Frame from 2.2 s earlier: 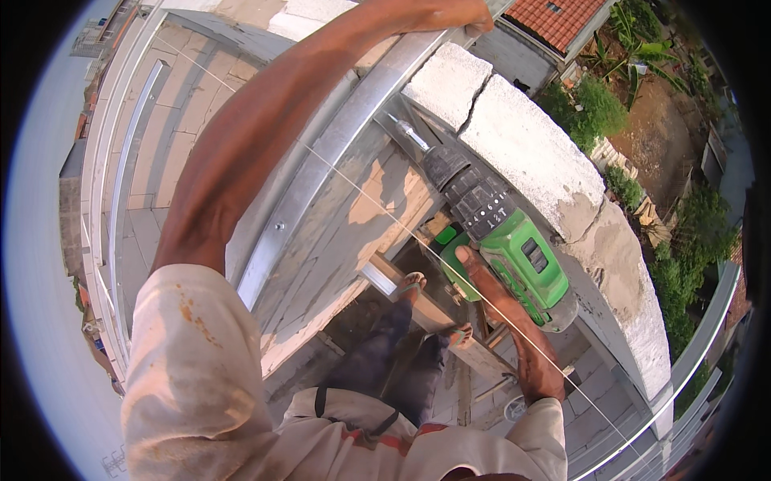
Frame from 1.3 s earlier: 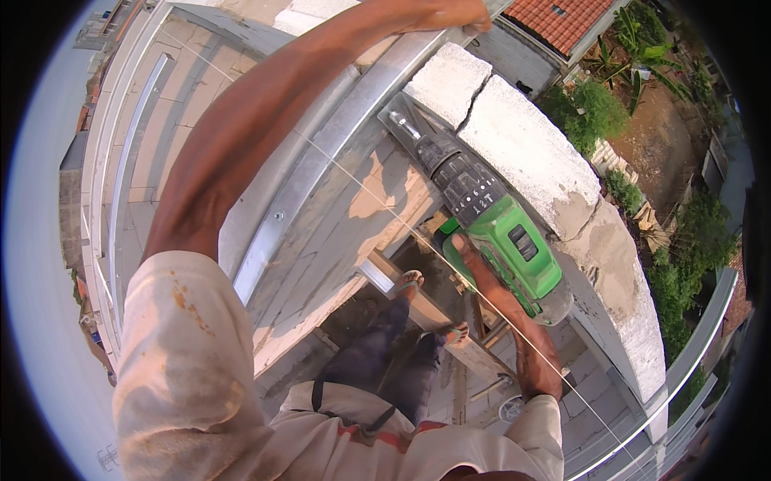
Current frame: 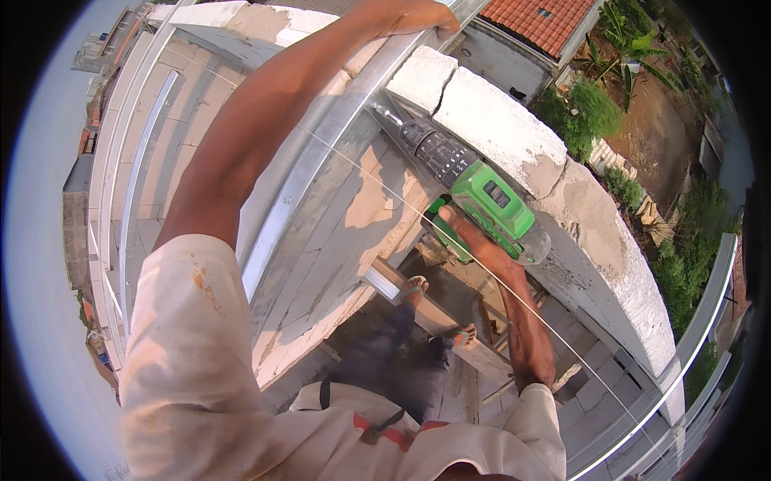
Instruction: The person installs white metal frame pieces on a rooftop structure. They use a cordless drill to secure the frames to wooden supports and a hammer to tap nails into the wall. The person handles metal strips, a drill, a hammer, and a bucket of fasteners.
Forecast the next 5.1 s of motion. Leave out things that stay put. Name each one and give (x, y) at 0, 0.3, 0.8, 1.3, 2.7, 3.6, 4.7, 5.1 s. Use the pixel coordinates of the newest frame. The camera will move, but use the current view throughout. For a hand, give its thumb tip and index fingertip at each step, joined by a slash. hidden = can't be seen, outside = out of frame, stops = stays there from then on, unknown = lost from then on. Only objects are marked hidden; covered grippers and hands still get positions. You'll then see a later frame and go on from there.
green cordless drill: (477, 195) (504, 268) (502, 308) (488, 347) (467, 354) (486, 278) (481, 208) (486, 207)
left hand: (460, 31)/(436, 23) (460, 28)/(427, 20) (456, 12)/(429, 7) (252, 53)/(269, 10) (420, 279)/(426, 284) (279, 203)/(236, 146) (298, 172)/(250, 109) (450, 21)/outside
right hand: (439, 215)/(447, 207) (468, 279)/(473, 262) (476, 316)/(477, 307) (466, 353)/(469, 347) (441, 367)/(449, 351) (460, 284)/(457, 269) (447, 223)/(449, 211) (446, 224)/(452, 208)

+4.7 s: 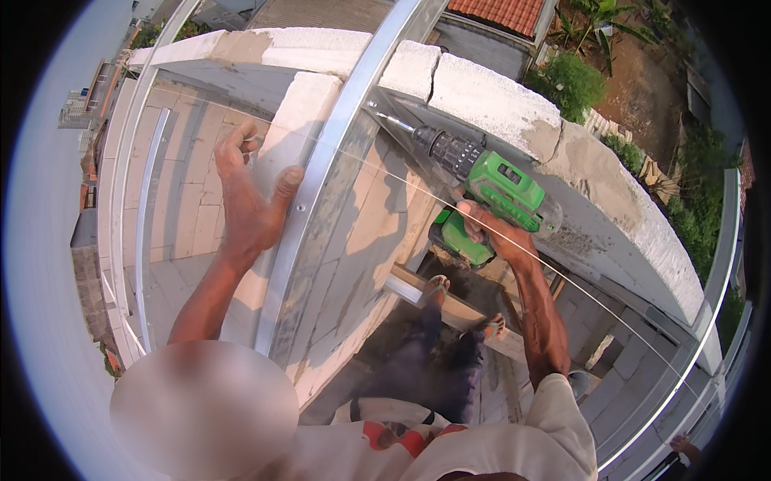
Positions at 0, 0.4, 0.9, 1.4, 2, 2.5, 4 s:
green cordless drill: (490, 186) (495, 184) (497, 203) (496, 208) (486, 208) (502, 185) (527, 203)
left hand: (307, 176)/(250, 125) (425, 12)/outside (424, 21)/(409, 4) (417, 25)/(406, 14) (413, 22)/(406, 17) (403, 20)/(400, 18) (387, 117)/(393, 101)
right hand: (460, 206)/(460, 196) (459, 207)/(462, 192) (461, 231)/(462, 221) (478, 224)/(470, 217) (473, 222)/(470, 215) (459, 211)/(462, 210) (493, 224)/(493, 214)

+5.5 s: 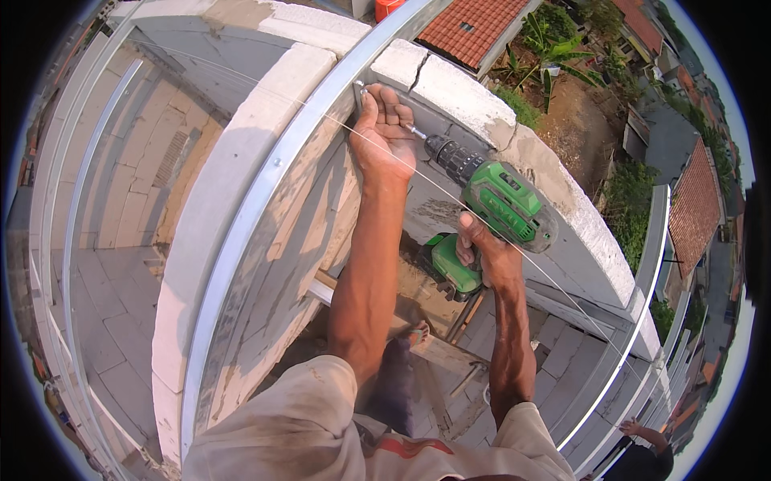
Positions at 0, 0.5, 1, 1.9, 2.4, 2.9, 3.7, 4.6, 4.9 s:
green cordless drill: (490, 200) (476, 148) (472, 120) (468, 135) (452, 170) (449, 173) (448, 173) (440, 177) (443, 188)
left hand: (362, 95)/(371, 89) (364, 101)/(373, 87) (365, 100)/(373, 97) (360, 105)/(369, 91) (364, 106)/(370, 90) (369, 107)/(365, 91) (368, 109)/(369, 91) (395, 22)/outside (397, 31)/(397, 41)
right hand: (463, 216)/(462, 221) (453, 161)/(451, 158) (447, 122)/(450, 119) (439, 149)/(448, 155) (426, 182)/(420, 182) (419, 185)/(426, 175) (412, 184)/(406, 178) (411, 187)/(399, 183) (407, 207)/(400, 206)

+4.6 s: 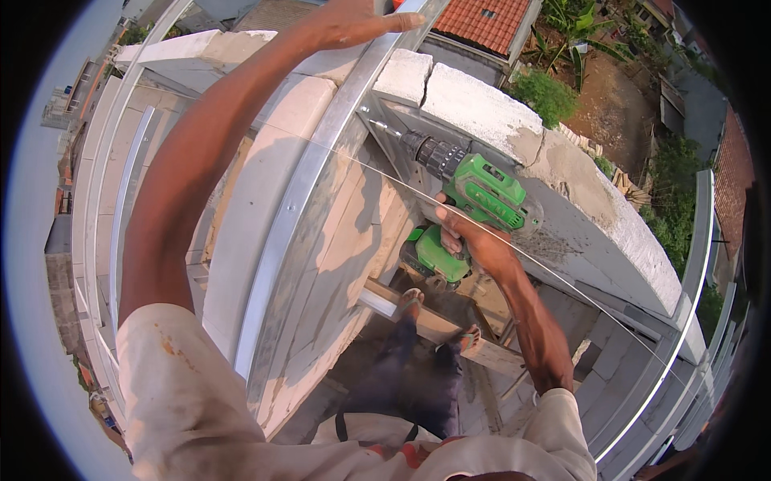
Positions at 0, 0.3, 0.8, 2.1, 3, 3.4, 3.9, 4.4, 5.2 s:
green cordless drill: (476, 192) (483, 202) (488, 204) (492, 212) (475, 252) (503, 331) (511, 440) outside outside
left hand: (408, 29)/(371, 6) (412, 39)/(416, 48) (419, 41)/(415, 38) (420, 43)/(415, 40) (421, 37)/(407, 37) (400, 32)/(383, 37) (417, 0)/outside (646, 403)/(659, 395) (603, 423)/(623, 406)
right hand: (445, 207)/(435, 200) (444, 225)/(439, 222) (450, 223)/(447, 247) (449, 231)/(450, 236) (440, 263)/(445, 258) (484, 325)/(486, 325) (504, 432)/(507, 433) outside outside

